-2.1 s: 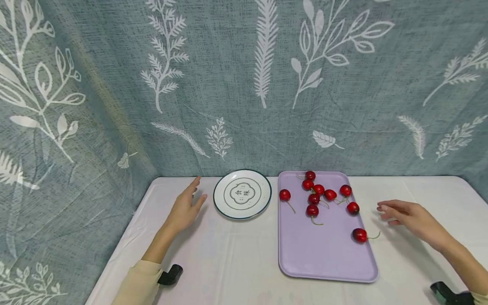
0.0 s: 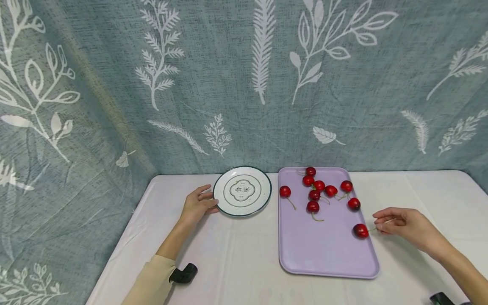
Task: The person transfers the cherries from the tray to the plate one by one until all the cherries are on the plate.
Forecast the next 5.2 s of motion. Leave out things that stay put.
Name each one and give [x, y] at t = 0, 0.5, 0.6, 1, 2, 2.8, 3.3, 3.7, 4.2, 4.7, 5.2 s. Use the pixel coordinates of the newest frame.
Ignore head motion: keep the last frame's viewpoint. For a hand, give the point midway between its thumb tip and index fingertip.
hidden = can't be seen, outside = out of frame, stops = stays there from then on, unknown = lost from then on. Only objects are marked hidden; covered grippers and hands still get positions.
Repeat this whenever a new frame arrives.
red cherry: [361, 230] [359, 229] [360, 228] [358, 224] [336, 209] [309, 197] [299, 189] [291, 186] [278, 182] [259, 182] [248, 182]
right hand: [361, 220] [360, 218] [360, 218] [355, 214] [335, 205] [311, 198] [301, 191] [291, 187] [277, 180] [260, 180] [249, 180]

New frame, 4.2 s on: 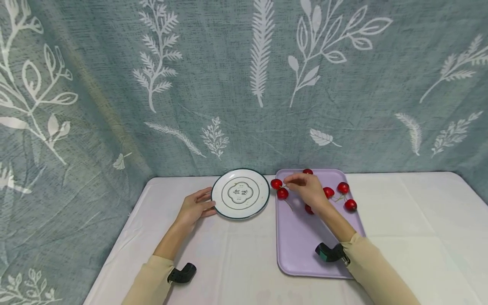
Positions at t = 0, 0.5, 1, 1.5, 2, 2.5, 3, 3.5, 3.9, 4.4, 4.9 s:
red cherry: [276, 184] [257, 184] [246, 184] [242, 180] [238, 179] stops
right hand: [275, 182] [258, 182] [246, 182] [237, 183] [234, 185] [234, 185] [236, 183] [247, 181] [263, 184] [277, 201] [276, 208]

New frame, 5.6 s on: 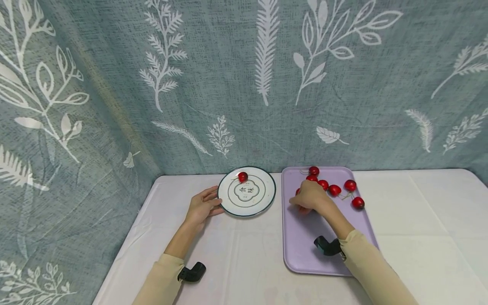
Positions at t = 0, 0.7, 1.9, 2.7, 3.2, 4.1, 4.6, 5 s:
red cherry: [298, 192] [282, 182] [241, 189] [232, 187] [232, 182] [237, 182] stops
right hand: [284, 202] [282, 190] [244, 193] [235, 191] [235, 190] [243, 182] [258, 172] [283, 170]

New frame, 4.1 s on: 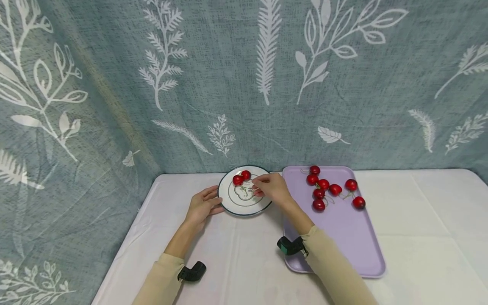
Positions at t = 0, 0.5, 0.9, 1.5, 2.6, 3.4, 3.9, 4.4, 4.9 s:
red cherry: [335, 189] [335, 189] [335, 189] [335, 189] [335, 189] [338, 186] [328, 179] [311, 178] [276, 185]
right hand: [244, 181] [259, 171] [283, 169] [311, 181] [335, 192] [333, 182] [323, 173] [307, 174] [275, 178]

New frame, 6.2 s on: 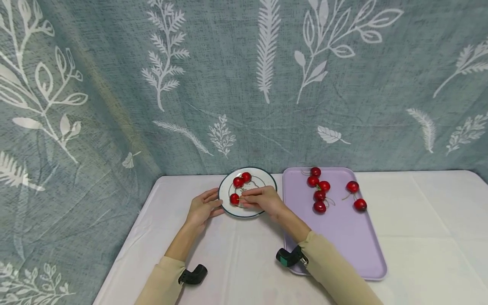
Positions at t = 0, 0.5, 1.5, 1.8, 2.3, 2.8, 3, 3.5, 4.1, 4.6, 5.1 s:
dark red cherry: [319, 196] [319, 196] [319, 196] [319, 196] [319, 196] [319, 196] [319, 196] [319, 196] [320, 194] [317, 187] [299, 182]
right hand: [233, 194] [229, 194] [230, 194] [247, 185] [271, 179] [297, 180] [306, 184] [316, 192] [318, 193] [316, 188] [299, 188]

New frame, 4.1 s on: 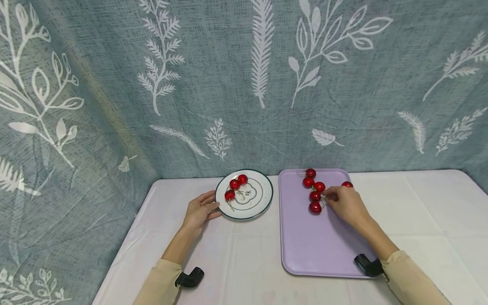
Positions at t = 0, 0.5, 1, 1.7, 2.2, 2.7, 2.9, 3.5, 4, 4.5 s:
dark red cherry: [315, 196] [312, 189] [295, 184] [268, 184] [257, 185] [248, 184] stops
right hand: [313, 195] [311, 190] [294, 190] [268, 190] [252, 190] [246, 189] [244, 189] [254, 177] [279, 169] [294, 179]

